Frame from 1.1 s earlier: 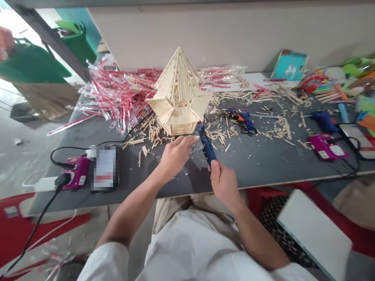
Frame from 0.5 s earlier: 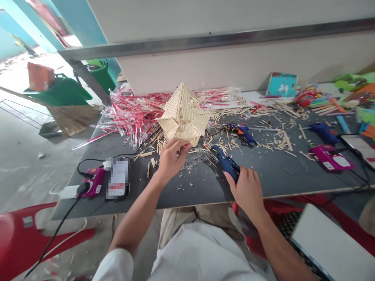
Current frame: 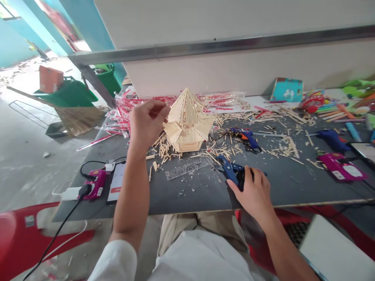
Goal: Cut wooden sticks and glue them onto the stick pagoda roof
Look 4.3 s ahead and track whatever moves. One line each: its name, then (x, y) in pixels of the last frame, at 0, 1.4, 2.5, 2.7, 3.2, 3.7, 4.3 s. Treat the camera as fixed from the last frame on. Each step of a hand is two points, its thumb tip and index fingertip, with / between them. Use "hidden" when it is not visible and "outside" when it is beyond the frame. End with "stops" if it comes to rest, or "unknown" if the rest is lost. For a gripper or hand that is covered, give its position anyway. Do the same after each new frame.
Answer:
left hand: (169, 111)/(168, 109) (187, 118)/(184, 123) (185, 117)/(178, 120) stops
right hand: (230, 179)/(247, 167) (185, 125)/(183, 112) (186, 125)/(182, 113) stops

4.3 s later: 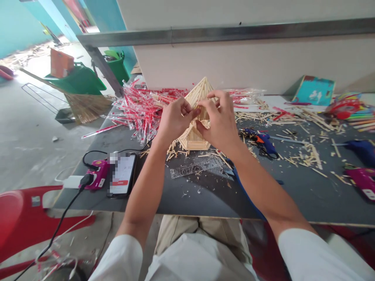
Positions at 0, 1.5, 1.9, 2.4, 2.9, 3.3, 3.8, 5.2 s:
wooden stick pagoda: (199, 115) (200, 116) (204, 117) (207, 119) stops
blue glue gun with orange trigger: (263, 142) (263, 142) (263, 142) (263, 142) (267, 140) (283, 109) (305, 70) (265, 91)
short wooden stick piece: (198, 110) hidden hidden hidden hidden hidden (179, 97) (185, 101)
left hand: (197, 111)/(190, 115) (178, 120)/(175, 121) (180, 129)/(177, 129) (179, 120)/(178, 122) (176, 110)/(173, 97) (175, 103)/(173, 93) (186, 114)/(180, 89) (192, 112)/(187, 93)
right hand: (201, 120)/(196, 104) (215, 130)/(218, 127) (219, 123)/(221, 116) (252, 133)/(267, 135) (256, 139)/(268, 141) (274, 119)/(280, 125) (271, 95)/(289, 83) (255, 100)/(254, 85)

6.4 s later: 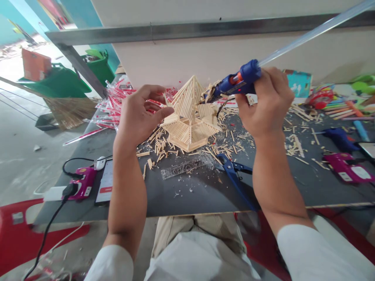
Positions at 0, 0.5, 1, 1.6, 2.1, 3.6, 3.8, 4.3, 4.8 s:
blue glue gun with orange trigger: (237, 82) (237, 81) (236, 82) (235, 84) (233, 88) (257, 137) (260, 139) stops
short wooden stick piece: (166, 99) (167, 100) (167, 101) (166, 102) (167, 102) hidden (196, 115) (195, 111) (192, 108)
left hand: (173, 111)/(167, 91) (173, 112)/(169, 92) (173, 112)/(168, 94) (174, 113)/(168, 96) (173, 114)/(169, 96) (189, 115)/(188, 105) (193, 119)/(191, 115) (201, 119)/(195, 118) (189, 111)/(189, 104)
right hand: (237, 92)/(238, 71) (237, 91)/(239, 70) (237, 94)/(241, 68) (239, 95)/(239, 74) (237, 98)/(234, 79) (245, 131)/(257, 128) (238, 113)/(237, 105) (200, 128)/(192, 111) (199, 121)/(194, 105)

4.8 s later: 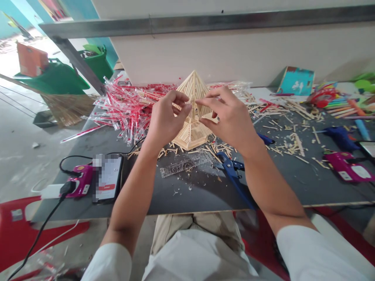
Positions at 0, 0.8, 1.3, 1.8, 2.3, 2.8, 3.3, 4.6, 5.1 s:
left hand: (189, 108)/(188, 101) (193, 110)/(191, 95) (195, 109)/(191, 95) (194, 101)/(179, 82) (199, 106)/(184, 88) (198, 112)/(183, 89) (195, 114)/(184, 88) stops

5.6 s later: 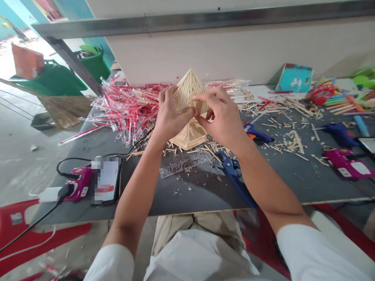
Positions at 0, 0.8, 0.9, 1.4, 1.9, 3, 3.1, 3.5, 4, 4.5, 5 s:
wooden stick pagoda: (189, 110) (189, 110) (189, 110) (189, 111) (184, 111) (182, 111) (182, 111) (182, 111) (182, 111) (179, 113) (180, 113)
left hand: (191, 113)/(182, 88) (194, 113)/(182, 87) (194, 113)/(182, 87) (191, 112)/(182, 86) (177, 111)/(174, 80) (182, 118)/(184, 79) (180, 119)/(182, 81) (170, 116)/(173, 91) (134, 107)/(137, 106) (154, 118)/(154, 117) (154, 119)/(154, 119)
right hand: (199, 114)/(192, 100) (215, 105)/(214, 101) (219, 98)/(219, 97) (218, 105)/(214, 111) (214, 111)/(207, 110) (205, 113)/(199, 102) (205, 113)/(199, 103) (207, 104)/(206, 111) (257, 89)/(250, 86) (180, 122)/(189, 89) (182, 116)/(189, 97)

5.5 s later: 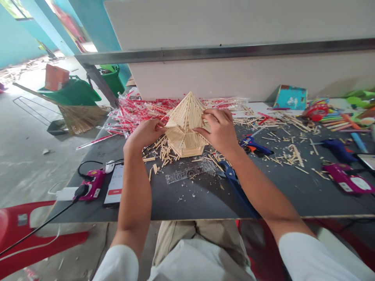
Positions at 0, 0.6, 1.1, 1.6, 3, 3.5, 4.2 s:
left hand: (165, 130)/(164, 130) (181, 130)/(175, 107) (175, 122)/(175, 112) (165, 119)/(169, 116) (158, 128)/(159, 127) (150, 131)/(157, 133) (154, 134)/(152, 133)
right hand: (196, 128)/(199, 118) (205, 127)/(201, 119) (205, 127)/(200, 119) (206, 127)/(200, 119) (214, 150)/(220, 152) (225, 142)/(223, 139) (238, 141)/(237, 142)

